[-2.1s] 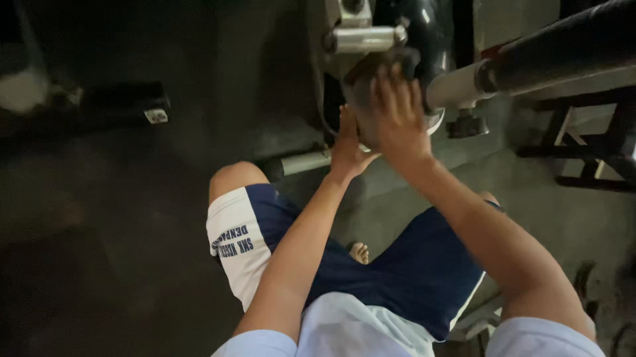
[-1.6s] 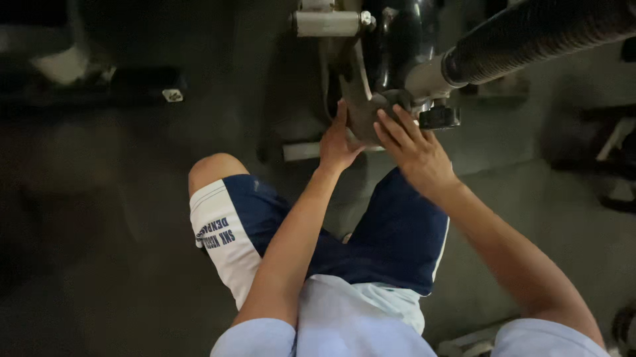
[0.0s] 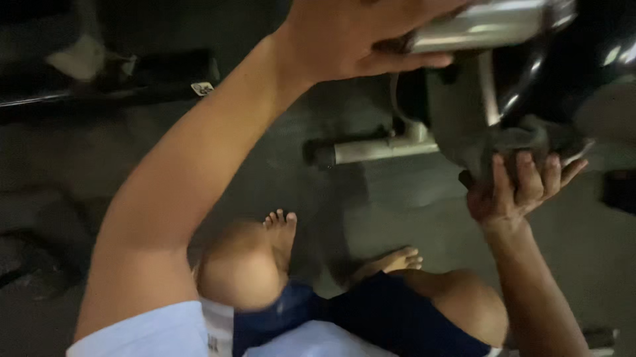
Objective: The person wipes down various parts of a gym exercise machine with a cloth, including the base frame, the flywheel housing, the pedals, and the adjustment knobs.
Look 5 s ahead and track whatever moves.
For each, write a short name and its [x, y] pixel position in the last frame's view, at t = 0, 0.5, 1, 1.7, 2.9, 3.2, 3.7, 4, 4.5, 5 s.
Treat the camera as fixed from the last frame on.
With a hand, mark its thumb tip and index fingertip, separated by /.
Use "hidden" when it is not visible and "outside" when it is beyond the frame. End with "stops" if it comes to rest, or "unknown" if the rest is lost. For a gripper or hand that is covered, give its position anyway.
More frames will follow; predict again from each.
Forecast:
gray cleaning cloth: [519, 151] [337, 141] [381, 134] [406, 136] [410, 138] [382, 147] [340, 146] [336, 144] [326, 146] [377, 142]
left hand: [436, 54]/[469, 30] [328, 174]/[321, 144] [325, 173]/[323, 146] [323, 171]/[324, 145] [321, 170]/[320, 145] [321, 171]/[321, 147] [323, 171]/[318, 141] [325, 172]/[315, 147] [319, 168]/[313, 148] [324, 177]/[320, 141]
right hand: [465, 178]/[485, 154] [353, 158]/[346, 140] [377, 156]/[367, 133] [408, 158]/[401, 139] [399, 156]/[397, 138] [383, 157]/[380, 141] [352, 164]/[339, 148] [343, 162]/[331, 144] [338, 170]/[325, 155] [382, 160]/[379, 139]

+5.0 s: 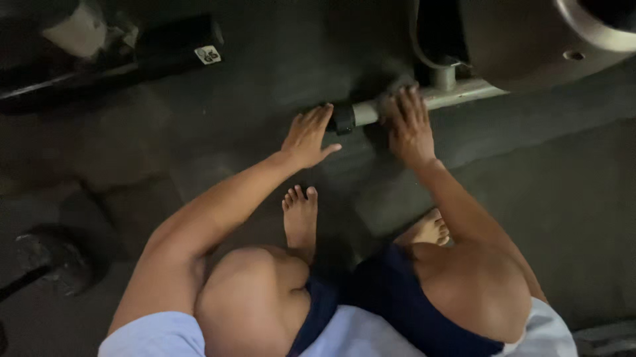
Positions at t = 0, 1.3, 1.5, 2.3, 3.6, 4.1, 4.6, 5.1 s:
gray cleaning cloth: [396, 99] [369, 111] [330, 116] [354, 117] [362, 113] [363, 113] [372, 111] [367, 96]
left hand: [340, 144]/[333, 105] [328, 143]/[328, 111] [318, 137]/[320, 125] [352, 142]/[344, 79] [345, 115]/[345, 101] [349, 123]/[338, 103] [352, 121]/[361, 92] [355, 83]/[363, 76]
right hand: [402, 119]/[398, 94] [378, 131]/[371, 104] [350, 139]/[333, 110] [367, 130]/[363, 98] [366, 109]/[386, 97] [400, 101]/[393, 94] [392, 101]/[406, 93] [361, 129]/[365, 101]

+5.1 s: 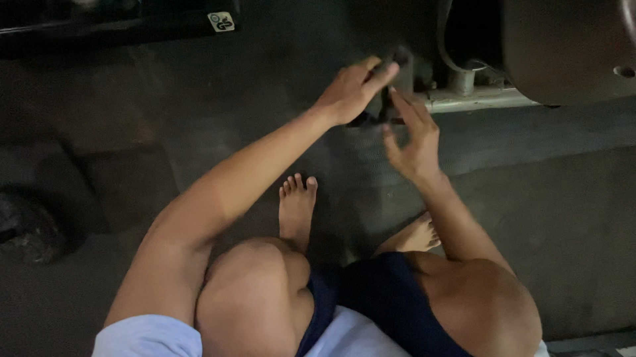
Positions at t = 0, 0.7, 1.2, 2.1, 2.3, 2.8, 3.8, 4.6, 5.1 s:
gray cleaning cloth: [395, 84] [370, 121] [351, 110] [359, 117] [409, 100] [397, 102] [482, 37] [387, 57] [400, 69]
left hand: [386, 69]/[390, 63] [365, 107]/[370, 93] [340, 92]/[339, 80] [344, 132]/[353, 94] [354, 126]/[352, 95] [353, 126]/[349, 97] [377, 124]/[386, 100] [397, 71]/[388, 22] [386, 66]/[382, 30]
right hand: [384, 119]/[393, 89] [363, 135]/[378, 107] [345, 128]/[354, 103] [363, 144]/[353, 122] [411, 122]/[400, 97] [403, 127]/[397, 94] [494, 73]/[475, 35] [375, 94]/[384, 38] [431, 100]/[435, 80]

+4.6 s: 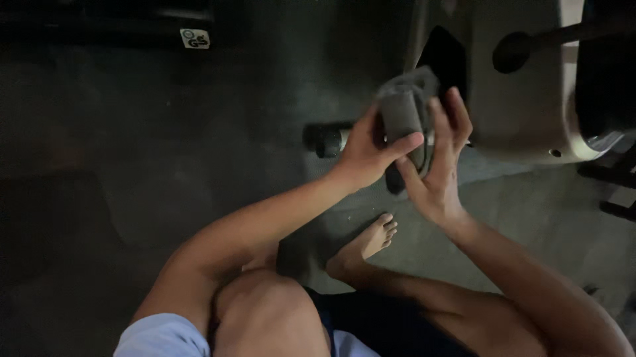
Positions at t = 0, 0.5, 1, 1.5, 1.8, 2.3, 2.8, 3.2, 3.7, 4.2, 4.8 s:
gray cleaning cloth: [407, 119] [402, 123] [418, 145] [492, 112] [476, 112] [467, 78] [444, 58] [447, 48] [452, 59] [504, 107] [614, 107]
left hand: [419, 134]/[399, 83] [406, 126]/[392, 88] [416, 142]/[404, 118] [347, 164]/[349, 124] [339, 158]/[346, 132] [343, 152]/[347, 132] [351, 151]/[364, 132] [349, 154]/[360, 135] [351, 148]/[363, 136] [349, 149]/[362, 139] [345, 159]/[357, 135]
right hand: [395, 150]/[416, 107] [422, 151]/[424, 133] [420, 163]/[420, 134] [468, 124]/[486, 86] [451, 126]/[451, 97] [435, 102]/[441, 56] [418, 88]/[413, 46] [418, 55]/[421, 18] [430, 86]/[429, 53] [509, 132]/[505, 104] [587, 101]/[585, 62]

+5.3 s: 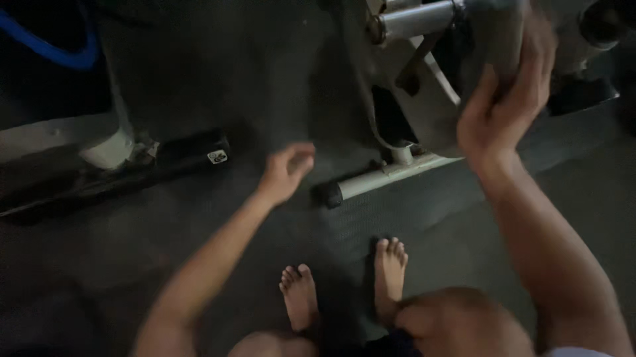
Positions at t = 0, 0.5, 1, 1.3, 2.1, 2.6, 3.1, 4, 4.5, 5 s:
gray cleaning cloth: [495, 45] [400, 12] outside outside outside outside outside outside outside outside
left hand: [314, 164]/[315, 151] [374, 22]/[388, 26] [396, 2]/outside outside/[391, 32] [375, 35]/[379, 55] outside/[362, 7] [360, 13]/[375, 11] outside/[371, 4] [363, 24]/[349, 28] [378, 24]/[366, 26]
right hand: [482, 60]/[492, 25] [416, 51]/outside [443, 7]/outside [414, 18]/outside [411, 32]/outside [389, 27]/outside [387, 23]/outside outside outside outside

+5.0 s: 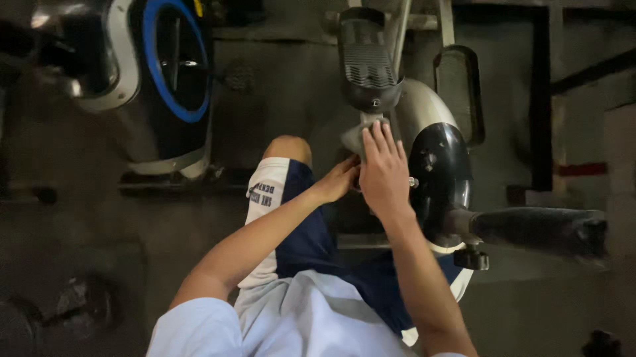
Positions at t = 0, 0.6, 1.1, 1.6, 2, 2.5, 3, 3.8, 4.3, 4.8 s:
gray cleaning cloth: [363, 137] [369, 127] [364, 123] [383, 153] [365, 121] [361, 92] [344, 85] [395, 73] [373, 101] [485, 208]
left hand: [365, 168]/[366, 156] [370, 194]/[372, 161] [374, 195]/[367, 153] [374, 190]/[366, 161] [374, 195]/[367, 170] [354, 190]/[353, 123] [361, 200]/[363, 133] [359, 193]/[356, 122] [359, 213]/[372, 158] [380, 183]/[363, 127]
right hand: [367, 155]/[369, 129] [375, 149]/[377, 117] [368, 152]/[363, 115] [388, 175]/[390, 147] [368, 150]/[368, 115] [372, 117]/[375, 81] [353, 100]/[351, 77] [395, 93]/[404, 71] [386, 133]/[372, 98] [470, 218]/[453, 219]

